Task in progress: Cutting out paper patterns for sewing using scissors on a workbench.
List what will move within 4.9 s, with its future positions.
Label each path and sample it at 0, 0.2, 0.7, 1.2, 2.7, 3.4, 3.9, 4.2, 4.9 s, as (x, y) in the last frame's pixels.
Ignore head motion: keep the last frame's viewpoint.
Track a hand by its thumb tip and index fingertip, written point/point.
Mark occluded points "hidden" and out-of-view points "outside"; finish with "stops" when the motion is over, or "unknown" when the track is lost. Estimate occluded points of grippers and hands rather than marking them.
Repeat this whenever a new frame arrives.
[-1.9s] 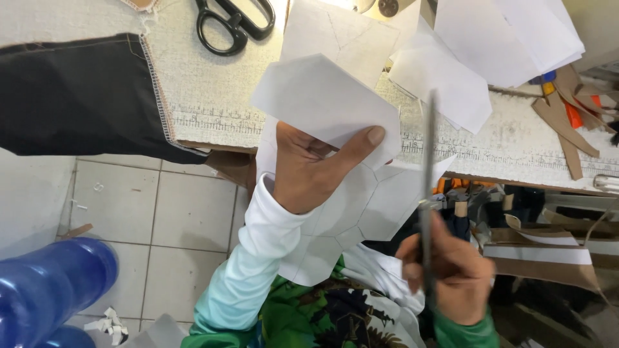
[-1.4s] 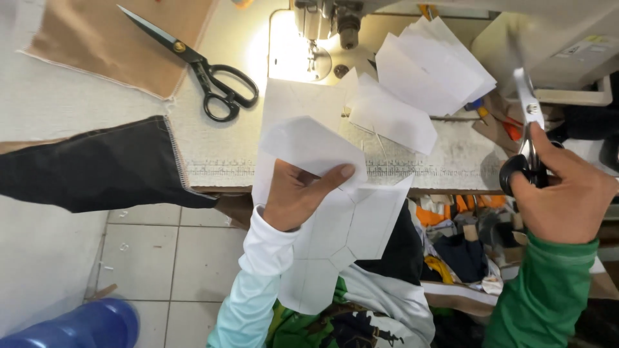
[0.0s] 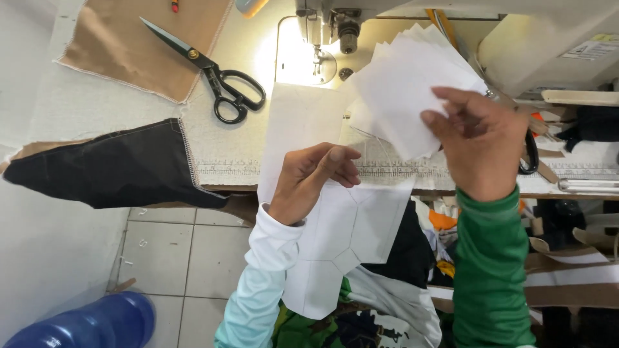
silver-bladed scissors with black handles: (517, 135) (517, 135) (517, 135) (517, 135) hidden (477, 286) (448, 285) (448, 297) (424, 267)
small white paper pattern piece: (411, 97) (417, 81) (408, 98) stops
large white sheet with pencil pattern outlines: (324, 208) (324, 208) (332, 210) (292, 189) (233, 136) (218, 133) (235, 113) (240, 110) (237, 115)
left hand: (338, 152)/(359, 160) (344, 154)/(359, 160) (343, 150)/(353, 154) (351, 207)/(338, 173) (289, 165)/(295, 132) (294, 169)/(288, 132) (299, 161)/(295, 131) (301, 160)/(296, 131) (303, 166)/(296, 135)
right hand: (423, 114)/(431, 93) (420, 102)/(440, 85) (381, 253)/(381, 235) (362, 197)/(375, 182) (574, 239)/(566, 206) outside/(500, 293) outside/(473, 300) outside/(470, 312) (473, 341)/(447, 285)

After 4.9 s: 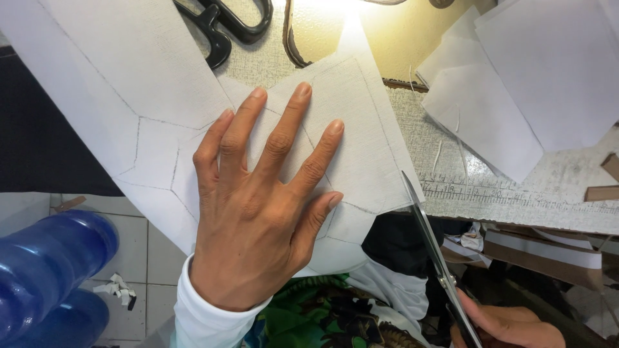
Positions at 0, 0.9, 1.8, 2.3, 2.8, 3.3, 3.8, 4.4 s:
silver-bladed scissors with black handles: (446, 280) (447, 282) (442, 288) (436, 282) (435, 287) (437, 287) (428, 289) (430, 282)
large white sheet with pencil pattern outlines: (222, 145) (229, 150) (233, 156) (234, 164) (236, 170) (239, 176) (241, 182) (235, 183)
left hand: (340, 188)/(336, 128) (346, 189)/(342, 129) (351, 198)/(347, 139) (350, 207)/(348, 152) (353, 212)/(349, 156) (349, 217)/(354, 167) (325, 213)/(355, 173) (301, 219)/(356, 175)
right hand: outside/(459, 290) (471, 323)/(455, 336) outside/(454, 297) (467, 338)/(444, 300) outside/(448, 302) outside/(447, 296) (461, 346)/(437, 310) (450, 345)/(445, 297)

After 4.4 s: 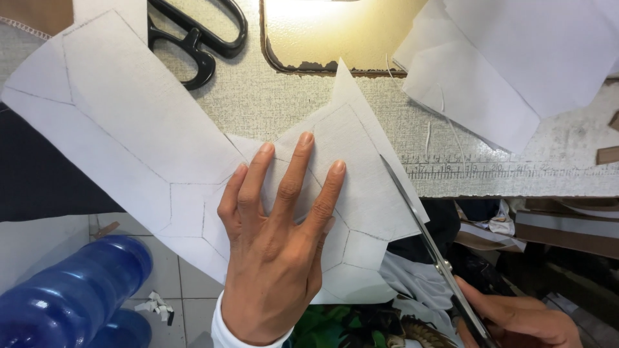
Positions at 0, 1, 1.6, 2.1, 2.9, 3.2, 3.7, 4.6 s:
silver-bladed scissors with black handles: (444, 268) (438, 267) (435, 264) (432, 259) (428, 256) (429, 254) (427, 248) (418, 233)
large white sheet with pencil pattern outlines: (227, 189) (235, 193) (235, 194) (235, 197) (238, 198) (238, 201) (238, 206) (236, 233)
left hand: (294, 216)/(341, 167) (301, 219)/(347, 172) (308, 220)/(347, 176) (308, 222)/(348, 179) (303, 228)/(352, 185) (308, 228)/(353, 188) (306, 237)/(354, 193) (326, 254)/(357, 218)
right hand: (474, 330)/(464, 282) (478, 336)/(457, 281) (464, 331)/(455, 276) (455, 338)/(459, 274) (457, 341)/(458, 277) (467, 328)/(447, 262) (448, 338)/(444, 256) (433, 310)/(427, 239)

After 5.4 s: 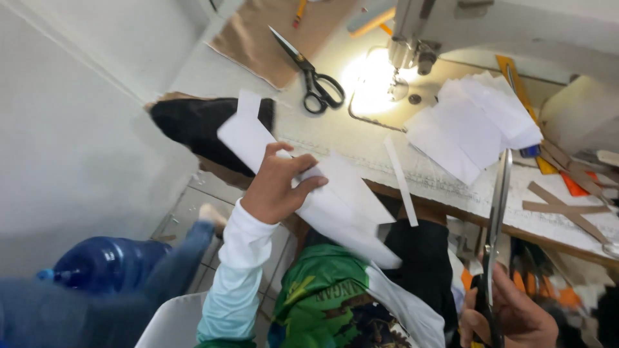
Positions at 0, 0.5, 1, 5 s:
silver-bladed scissors with black handles: (490, 246) (483, 218) (476, 220) hidden
large white sheet with pencil pattern outlines: (309, 189) (313, 247) (289, 229) (349, 171)
left hand: (326, 176)/(311, 172) (288, 171)/(247, 193) (239, 164)/(207, 195) (353, 200)/(339, 178)
right hand: (469, 317)/(488, 255) (440, 263)/(465, 231) (433, 254)/(461, 232) unknown

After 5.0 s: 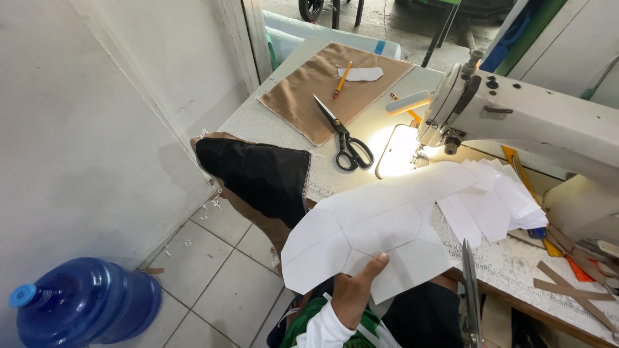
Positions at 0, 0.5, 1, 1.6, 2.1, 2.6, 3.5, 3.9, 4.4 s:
large white sheet with pencil pattern outlines: (382, 227) (375, 222) (375, 211) (387, 211) (418, 223) (396, 229) (394, 220) (395, 222) (396, 226)
left hand: (387, 254)/(371, 233) (381, 259)/(368, 231) (377, 245)/(362, 214) (376, 254)/(361, 252) (410, 263)/(392, 290) (379, 293)/(391, 272) (392, 246)/(411, 253) (394, 250)/(408, 264) (391, 255)/(408, 253)

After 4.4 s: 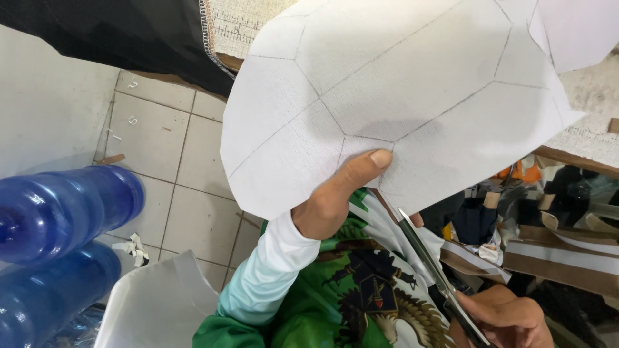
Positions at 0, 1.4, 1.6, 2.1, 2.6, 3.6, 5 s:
large white sheet with pencil pattern outlines: (395, 85) (393, 90) (395, 91) (395, 92) (393, 93) (395, 98) (405, 106)
left hand: (385, 154)/(416, 132) (392, 158)/(408, 136) (379, 181)/(397, 162) (379, 176)/(397, 152) (394, 168)/(404, 140) (400, 158)/(427, 210) (384, 174)/(403, 169)
right hand: outside/(455, 287) (496, 346)/(458, 280) (501, 346)/(459, 282) (492, 345)/(457, 280) (505, 341)/(457, 281) (477, 344)/(465, 278) (471, 341)/(462, 277)

